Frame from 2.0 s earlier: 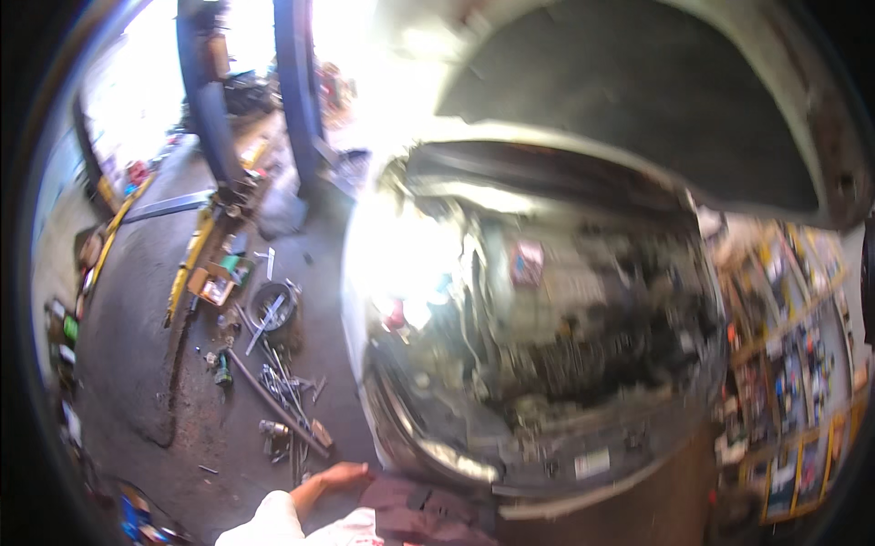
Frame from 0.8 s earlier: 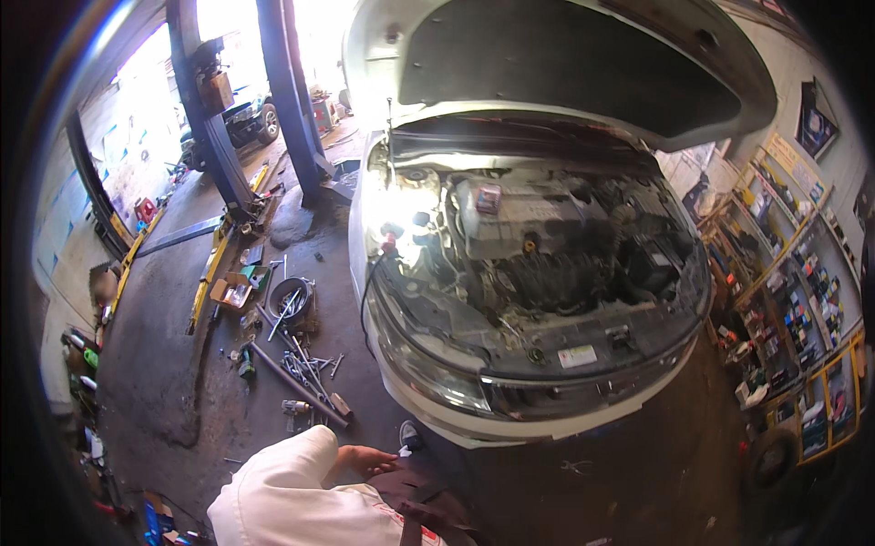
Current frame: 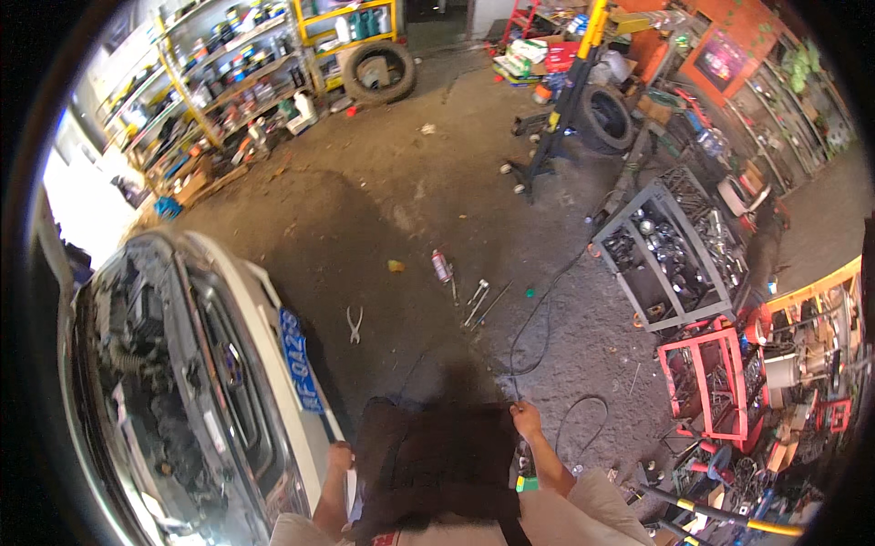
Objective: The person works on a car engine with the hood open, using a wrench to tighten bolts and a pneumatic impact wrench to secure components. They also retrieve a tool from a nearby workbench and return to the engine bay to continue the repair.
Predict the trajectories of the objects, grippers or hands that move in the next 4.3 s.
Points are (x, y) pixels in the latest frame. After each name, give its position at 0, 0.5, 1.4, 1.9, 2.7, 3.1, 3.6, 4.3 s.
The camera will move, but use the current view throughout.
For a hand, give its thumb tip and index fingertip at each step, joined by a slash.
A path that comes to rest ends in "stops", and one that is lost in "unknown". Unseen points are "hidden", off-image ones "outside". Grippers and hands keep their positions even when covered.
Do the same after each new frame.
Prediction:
left hand: (349, 441)/(351, 443) (339, 361)/(346, 368) (527, 160)/(523, 164) (581, 150)/(574, 152) (631, 129)/(629, 132) (661, 128)/(657, 132) (666, 115)/(664, 113) (683, 116)/(684, 120)
right hand: (508, 406)/(512, 405) (475, 318)/(478, 319) (578, 234)/(577, 240) (626, 177)/(621, 180) (687, 186)/(688, 189) (716, 144)/(714, 144) (700, 117)/(698, 120) (698, 104)/(698, 105)

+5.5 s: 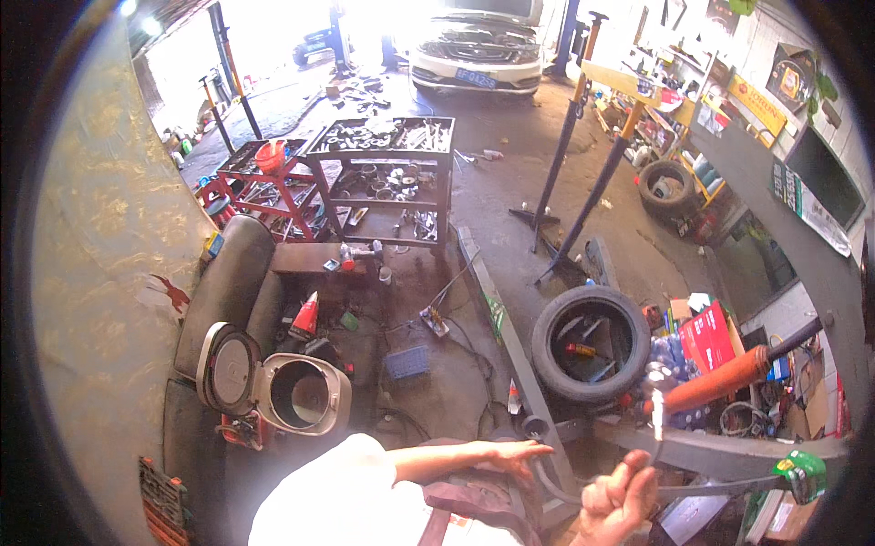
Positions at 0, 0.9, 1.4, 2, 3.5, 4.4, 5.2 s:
black pressure tester pump with gauge and hose: (561, 478) (449, 343) (486, 208) (523, 125) (445, 33) (435, 44) (431, 44)
left hand: (528, 478)/(553, 450) (400, 314)/(400, 328) (486, 175)/(489, 180) (534, 111)/(528, 115) (435, 22)/(439, 28) (426, 39)/(429, 40) (424, 40)/(425, 41)
right hand: (659, 469)/(636, 450) (530, 278)/(532, 296) (508, 192)/(509, 204) (530, 122)/(531, 118) (476, 35)/(477, 39) (447, 46)/(452, 47) (446, 46)/(449, 47)

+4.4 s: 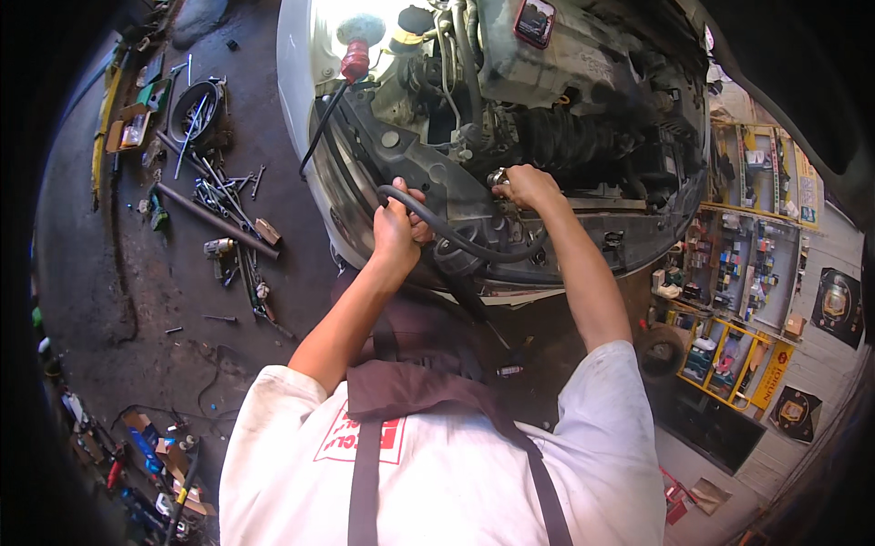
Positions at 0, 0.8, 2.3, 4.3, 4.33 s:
black pressure tester pump with gauge and hose: (454, 248) (430, 225) (438, 224) (407, 202) (408, 202)
left hand: (398, 179)/(418, 196) (378, 166)/(389, 180) (492, 183)/(490, 181) (457, 181)/(449, 172) (455, 181)/(448, 171)
right hand: (495, 191)/(513, 190) (491, 200)/(506, 201) (503, 177)/(495, 182) (465, 205)/(464, 206) (465, 206)/(464, 206)

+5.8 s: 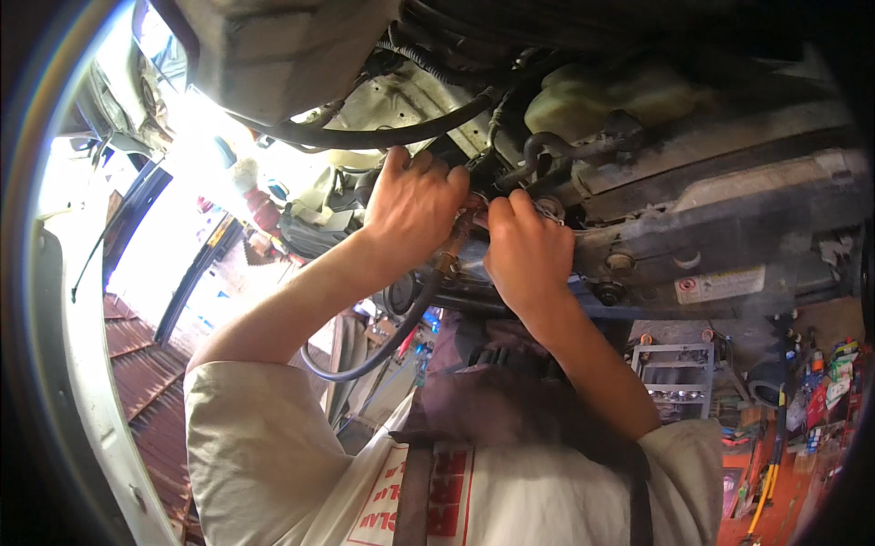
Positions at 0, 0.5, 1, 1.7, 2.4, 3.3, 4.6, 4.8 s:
black pressure tester pump with gauge and hose: (407, 295) (402, 286) (401, 274) (423, 268) (437, 273) (436, 279) (450, 265) (451, 260)
left hand: (461, 204)/(447, 190) (468, 187)/(465, 167) (478, 163)/(482, 146) (488, 169)/(463, 153) (477, 185)/(466, 177) (476, 187)/(472, 176) (508, 167)/(527, 148) (497, 174)/(505, 148)
right hand: (501, 225)/(503, 225) (501, 208)/(508, 207) (478, 199)/(503, 201) (497, 207)/(491, 179) (506, 196)/(492, 185) (520, 184)/(497, 183) (507, 199)/(513, 174) (539, 192)/(520, 167)

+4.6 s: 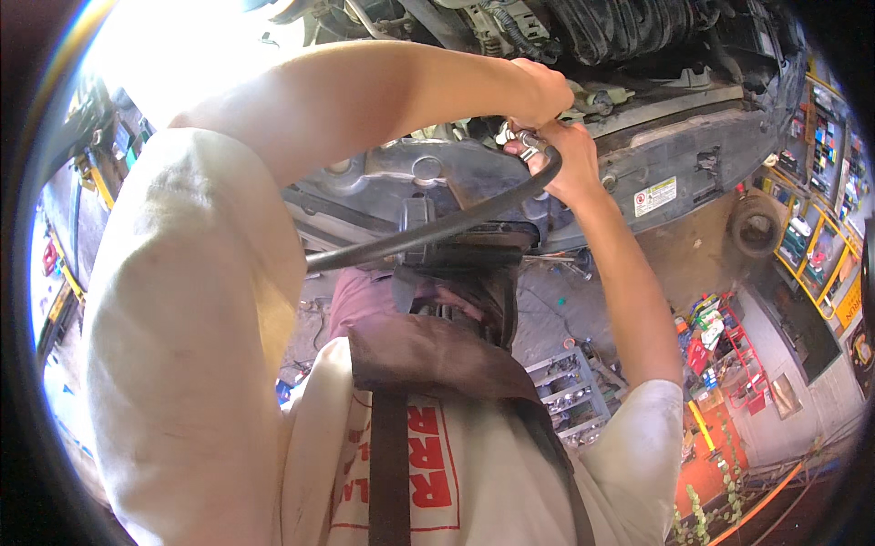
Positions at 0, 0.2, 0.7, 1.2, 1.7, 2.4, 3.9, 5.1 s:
black pressure tester pump with gauge and hose: (424, 235) (420, 232) (422, 234) (414, 231) (421, 233) (418, 239) (410, 224) (408, 223)
left hand: (519, 122)/(530, 112) (504, 128)/(510, 112) (494, 128)/(497, 114) (506, 113)/(508, 106) (524, 117)/(527, 120) (506, 122)/(505, 122) (481, 117)/(470, 108) (485, 112)/(472, 116)
right hand: (515, 147)/(520, 128) (534, 147)/(522, 125) (524, 145)/(513, 127) (497, 141)/(508, 121) (505, 135)/(520, 122) (500, 132)/(526, 124) (498, 142)/(509, 119) (504, 137)/(525, 110)

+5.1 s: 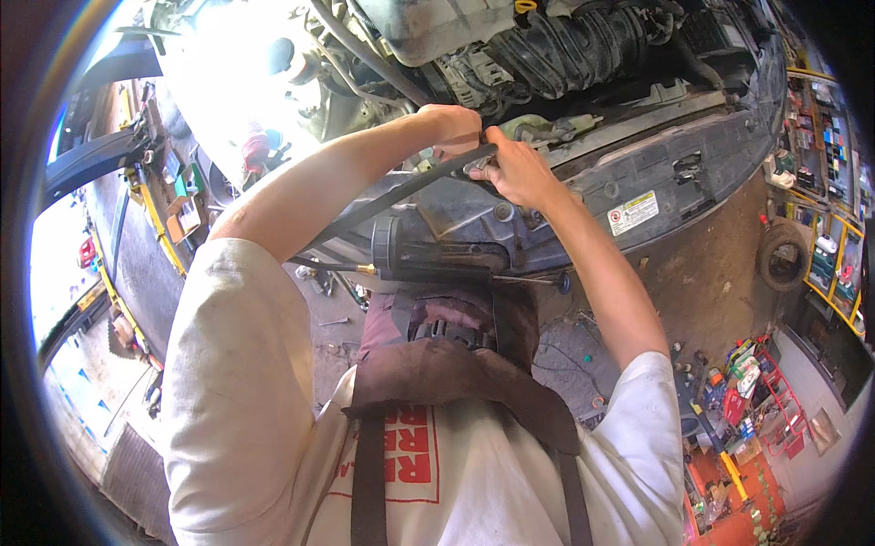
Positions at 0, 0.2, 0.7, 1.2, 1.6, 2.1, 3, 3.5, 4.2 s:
black pressure tester pump with gauge and hose: (396, 248) (397, 251) (401, 253) (449, 272) (467, 273) (495, 266) (490, 246) (443, 229) (428, 242)
left hand: (460, 152)/(452, 158) (475, 152)/(460, 152) (451, 282)/(476, 231) (533, 315)/(564, 271) (521, 345)/(547, 279) (307, 418)/(337, 408) (515, 261)/(544, 287) (485, 267)/(508, 289) (433, 333)/(434, 329)
right hand: (474, 171)/(492, 146) (486, 170)/(499, 152) (519, 164)/(518, 189) (505, 164)/(527, 185) (517, 164)/(533, 168) (516, 165)/(533, 160) (510, 159)/(528, 155) (504, 153)/(516, 148) (535, 180)/(545, 183)

